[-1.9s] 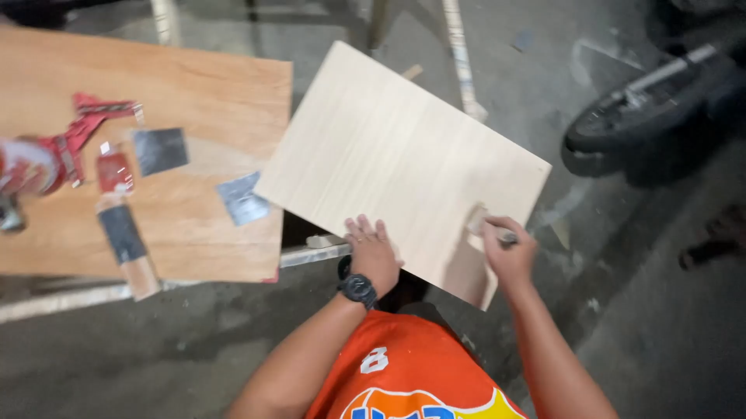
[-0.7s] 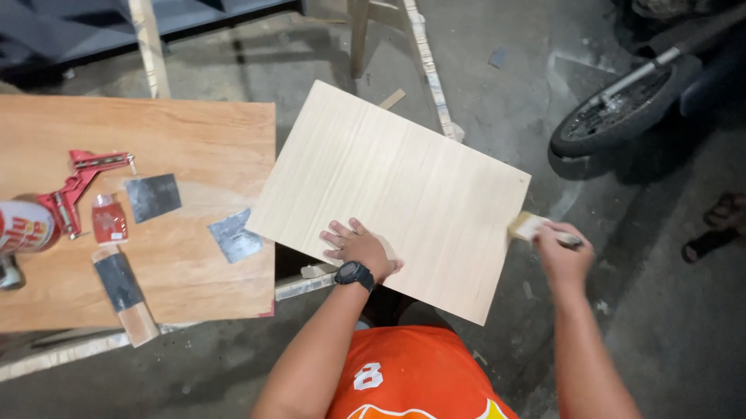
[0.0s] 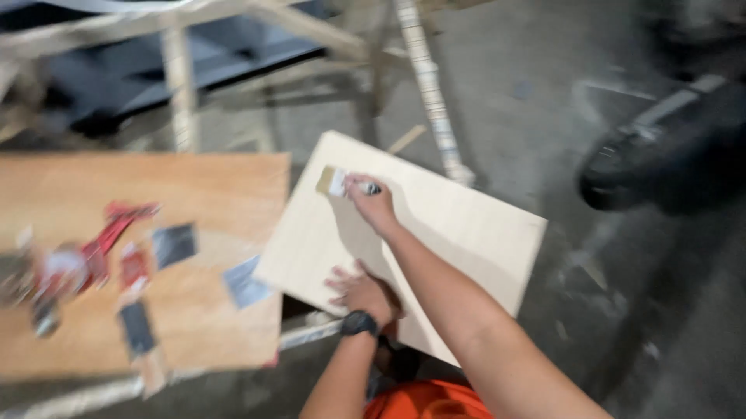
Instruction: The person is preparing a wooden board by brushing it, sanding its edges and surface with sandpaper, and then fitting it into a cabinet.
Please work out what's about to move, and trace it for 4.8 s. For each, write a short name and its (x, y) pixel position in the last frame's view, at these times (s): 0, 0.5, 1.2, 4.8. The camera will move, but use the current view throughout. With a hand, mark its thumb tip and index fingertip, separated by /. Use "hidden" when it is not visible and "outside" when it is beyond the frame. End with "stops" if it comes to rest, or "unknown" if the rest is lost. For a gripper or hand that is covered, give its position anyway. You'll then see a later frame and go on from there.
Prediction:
white-handled paintbrush: (345, 184) (650, 324) (432, 176) (350, 335)
left hand: (400, 313)/(356, 259) (411, 317)/(358, 259) (412, 317)/(362, 261) (363, 344)/(362, 344)
right hand: (349, 183)/(351, 175) (664, 325)/(656, 320) (426, 174)/(427, 175) (661, 369)/(659, 371)

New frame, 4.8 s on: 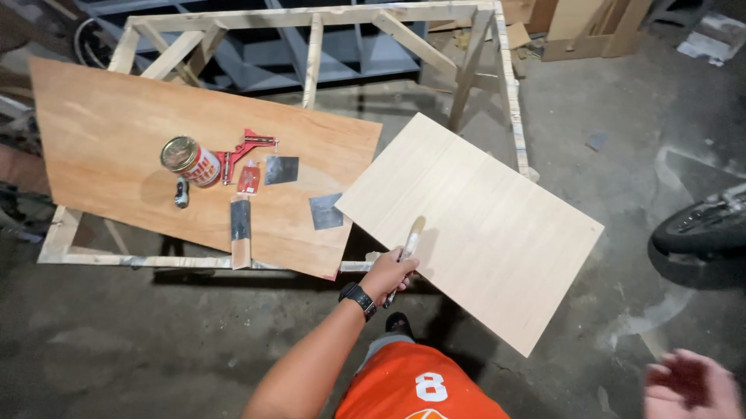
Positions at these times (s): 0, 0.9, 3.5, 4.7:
white-handled paintbrush: (407, 250) (282, 215) hidden hidden
left hand: (416, 260)/(414, 262) (290, 227)/(271, 206) (403, 263)/(422, 226) (353, 242)/(366, 210)
right hand: (698, 359)/(696, 360) (421, 283)/(414, 293) outside (430, 384)/(433, 389)

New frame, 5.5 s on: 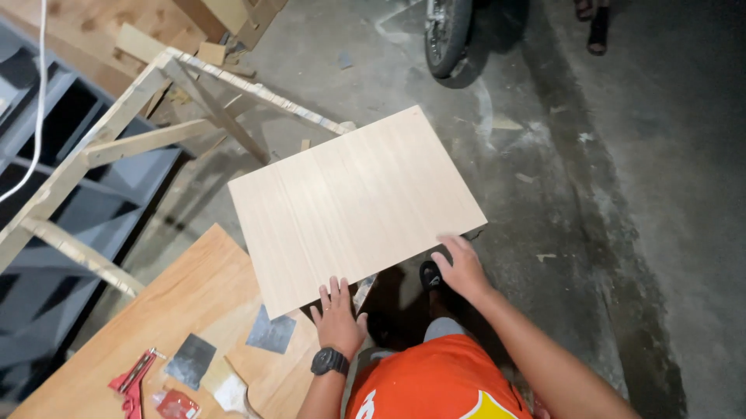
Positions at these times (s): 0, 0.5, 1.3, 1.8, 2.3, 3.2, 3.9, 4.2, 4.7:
pale rectangular wooden board: (356, 209) (356, 209) (356, 209) (356, 209) (356, 209) (356, 209) (361, 205) (354, 196) (345, 141)
left hand: (364, 316)/(342, 280) (292, 366)/(248, 366) (301, 381)/(258, 386) (331, 320)/(308, 297) (359, 303)/(336, 274) (322, 291)/(342, 254) (323, 285)/(334, 244) (322, 276)/(331, 241) (258, 162)/(261, 167)
right hand: (435, 254)/(437, 237) (351, 281)/(355, 247) (301, 375)/(281, 362) (420, 268)/(401, 246) (426, 277)/(415, 251) (451, 250)/(426, 226) (457, 233)/(422, 213) (458, 231)/(428, 204) (409, 137)/(410, 128)

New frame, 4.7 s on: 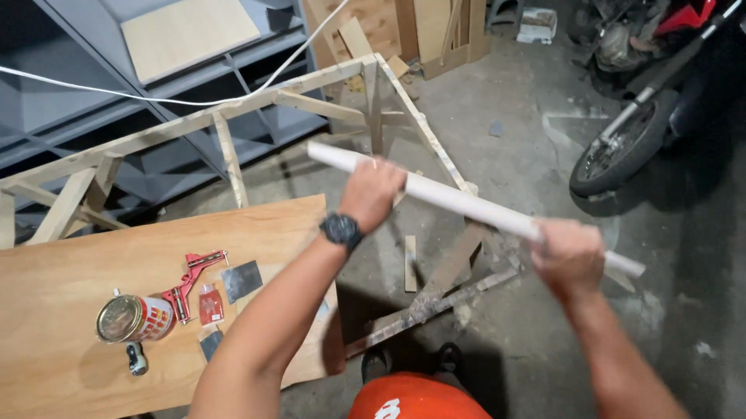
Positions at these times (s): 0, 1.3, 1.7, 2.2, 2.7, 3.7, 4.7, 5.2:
pale rectangular wooden board: (472, 207) (458, 254) (442, 260) (431, 262) (454, 265) (445, 274) (437, 277) (441, 277)
left hand: (400, 181)/(400, 186) (391, 277)/(382, 277) (367, 294)/(364, 308) (362, 294)/(357, 301) (375, 258)/(362, 280) (376, 276)/(365, 271) (406, 359)/(407, 315) (402, 357)/(406, 316)
right hand: (528, 239)/(534, 232) (534, 299)/(525, 308) (525, 280)/(521, 293) (515, 288)/(511, 302) (515, 323)/(504, 346) (498, 330)/(491, 340) (465, 278)/(489, 156) (603, 285)/(621, 223)

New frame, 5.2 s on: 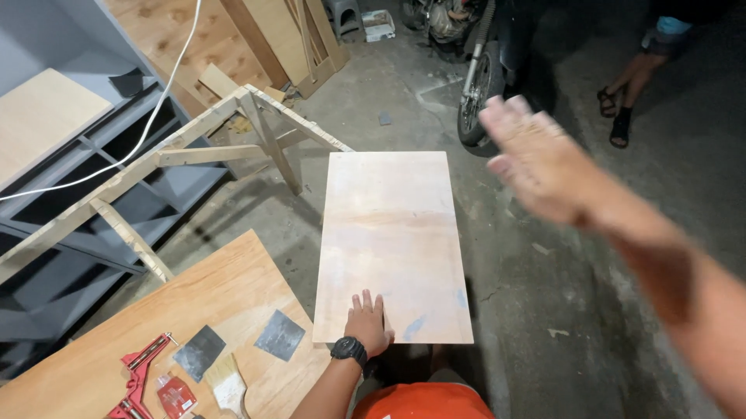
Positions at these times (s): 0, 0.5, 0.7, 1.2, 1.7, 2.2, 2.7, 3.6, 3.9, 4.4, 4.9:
pale rectangular wooden board: (390, 244) (392, 245) (389, 246) (389, 245) (385, 235) (387, 246) (373, 243) (361, 263) (361, 253) stops
light grey sandpaper square: (280, 335) (280, 335) (280, 335) (280, 335) (280, 335) (281, 335) (252, 338) (315, 316) (355, 304) (375, 312) (306, 338)
left hand: (392, 332)/(378, 296) (393, 331)/(378, 296) (391, 335)/(378, 301) (344, 343)/(343, 335) (294, 347)/(267, 326) (289, 345)/(260, 331) (239, 350)/(245, 347) (308, 327)/(311, 330) (348, 325)/(346, 325) (359, 317)/(362, 321) (308, 389)/(310, 383)
right hand: (497, 160)/(487, 111) (678, 114)/(694, 76) (536, 204)/(538, 181) (378, 345)/(367, 326) (427, 301)/(437, 277) (458, 275)/(459, 293) (443, 274)/(438, 293) (409, 317)/(397, 328) (419, 302)/(419, 296) (390, 314)/(393, 310) (325, 325)/(327, 325)

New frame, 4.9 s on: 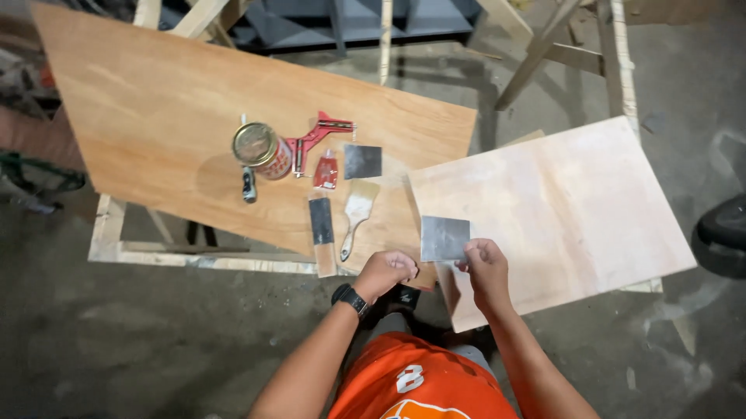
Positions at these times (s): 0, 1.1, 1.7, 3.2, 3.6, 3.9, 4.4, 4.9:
light grey sandpaper square: (445, 239) (390, 242) stops
wooden sanding block wrapped in dark sandpaper: (323, 233) (357, 223) (539, 290) (649, 345) (604, 316) (617, 276) (613, 275) (617, 269)
left hand: (412, 271)/(415, 267) (359, 217)/(367, 220) (561, 293)/(550, 278) (589, 295)/(583, 266) (518, 257)/(513, 228) (462, 262)/(443, 234) (468, 267)/(429, 239) (468, 270)/(431, 239)
right hand: (467, 247)/(465, 247) (459, 258)/(456, 253) (562, 277)/(564, 264) (669, 331)/(655, 326) (611, 298)/(603, 293) (606, 269)/(609, 259) (603, 273)/(610, 262) (605, 264)/(609, 253)

